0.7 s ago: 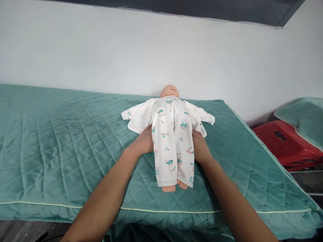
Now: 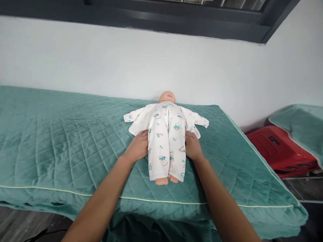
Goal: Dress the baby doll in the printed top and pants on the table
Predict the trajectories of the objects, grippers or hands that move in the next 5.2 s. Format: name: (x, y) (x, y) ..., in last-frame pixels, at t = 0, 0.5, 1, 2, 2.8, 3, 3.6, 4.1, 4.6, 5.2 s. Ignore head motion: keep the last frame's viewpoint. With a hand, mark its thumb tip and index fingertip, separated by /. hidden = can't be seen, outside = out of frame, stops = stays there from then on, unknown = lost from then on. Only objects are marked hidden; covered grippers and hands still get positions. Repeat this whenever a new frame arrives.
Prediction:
printed baby top: (167, 114) (167, 116) (166, 117) (168, 121) stops
left hand: (153, 144)/(157, 143) (145, 137)/(147, 144) (135, 126)/(131, 126) (162, 94)/(164, 96) (167, 100)/(168, 102) (167, 101)/(169, 102) (167, 102)/(167, 102) (168, 102)/(168, 101) (166, 105)/(170, 103) (164, 104)/(168, 102)
right hand: (178, 139)/(181, 144) (191, 142)/(186, 143) (194, 132)/(197, 135) (169, 104)/(173, 107) (171, 102)/(169, 104) (172, 101)/(169, 102) (169, 104)/(168, 102) (168, 105)/(169, 104) (168, 106)/(170, 104) (171, 101)/(170, 107)

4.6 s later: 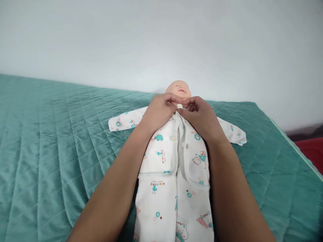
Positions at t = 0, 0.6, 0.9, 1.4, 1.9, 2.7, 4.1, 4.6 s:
left hand: (176, 106)/(183, 103) (173, 105)/(180, 101) (176, 110)/(176, 113) (184, 116)/(182, 118) (187, 123)/(184, 123) (186, 121)/(182, 122) (178, 125)/(183, 122) (179, 146)/(178, 146)
right hand: (179, 109)/(183, 105) (187, 101)/(183, 111) (189, 114)/(186, 109) (187, 123)/(187, 126) (189, 122)/(186, 121) (185, 126)/(181, 120) (183, 129)/(187, 120) (181, 155)/(194, 157)

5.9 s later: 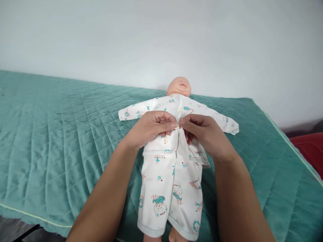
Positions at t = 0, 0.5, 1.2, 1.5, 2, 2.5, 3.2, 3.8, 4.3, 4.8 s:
printed baby top: (177, 122) (179, 122) (175, 122) (173, 121) (169, 121) (173, 129) (176, 124) (174, 130) stops
printed baby pants: (172, 190) (172, 190) (172, 190) (172, 190) (172, 190) (172, 190) (172, 190) (172, 190) (172, 190) (168, 207)
left hand: (181, 124)/(175, 127) (180, 127)/(175, 128) (171, 130)/(176, 125) (171, 132)/(176, 125) (175, 127)/(171, 134) (154, 113)/(161, 108) (122, 115)/(124, 104) (119, 129)/(121, 117) (138, 216)/(139, 207) (132, 239)/outside
right hand: (177, 119)/(184, 133) (181, 115)/(181, 125) (178, 121)/(181, 124) (180, 120)/(181, 123) (201, 108)/(202, 108) (185, 122)/(188, 107) (220, 130)/(230, 123) (214, 147)/(220, 130) (188, 232)/(192, 208) outside

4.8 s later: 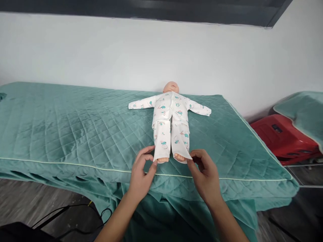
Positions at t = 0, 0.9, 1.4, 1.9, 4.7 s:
left hand: (154, 160)/(154, 162) (168, 157)/(171, 157) (162, 164)/(162, 155) (155, 159)/(157, 159) (157, 111)/(157, 109)
right hand: (188, 157)/(187, 158) (184, 161)/(184, 163) (185, 164)/(188, 156) (170, 156)/(166, 156) (185, 108)/(183, 106)

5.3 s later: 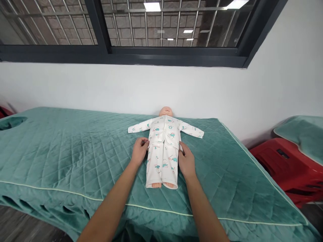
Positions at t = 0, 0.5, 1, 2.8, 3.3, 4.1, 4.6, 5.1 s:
bundled cream floral garment: hidden hidden hidden hidden (174, 153) (208, 142) stops
left hand: (149, 141)/(148, 140) (147, 143)/(146, 141) (140, 153)/(141, 153) unknown
right hand: (180, 150)/(177, 141) (184, 155)/(180, 152) (185, 163)/(181, 166) (185, 162)/(182, 164) (170, 160)/(167, 144) (195, 131)/(201, 124) (169, 119)/(168, 116) (169, 120)/(167, 116)

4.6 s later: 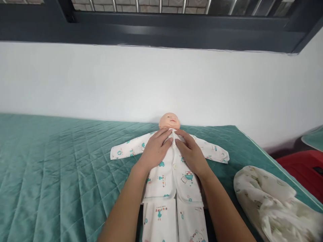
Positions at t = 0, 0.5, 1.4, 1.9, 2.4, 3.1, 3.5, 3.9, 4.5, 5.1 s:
left hand: (172, 137)/(175, 130) (172, 137)/(174, 130) (176, 141)/(179, 142) (176, 147)/(180, 146) (177, 148)/(180, 146) (175, 147)/(176, 146) (178, 153)/(180, 153) (173, 165)/(174, 168) (174, 169)/(173, 172) (170, 167)/(171, 173)
right hand: (177, 139)/(175, 133) (177, 140)/(173, 132) (181, 148)/(179, 138) (182, 157)/(179, 150) (184, 156)/(178, 150) (184, 156)/(179, 151) (185, 156)/(182, 152) (181, 165)/(181, 168) (178, 164)/(177, 167) (174, 169)/(176, 171)

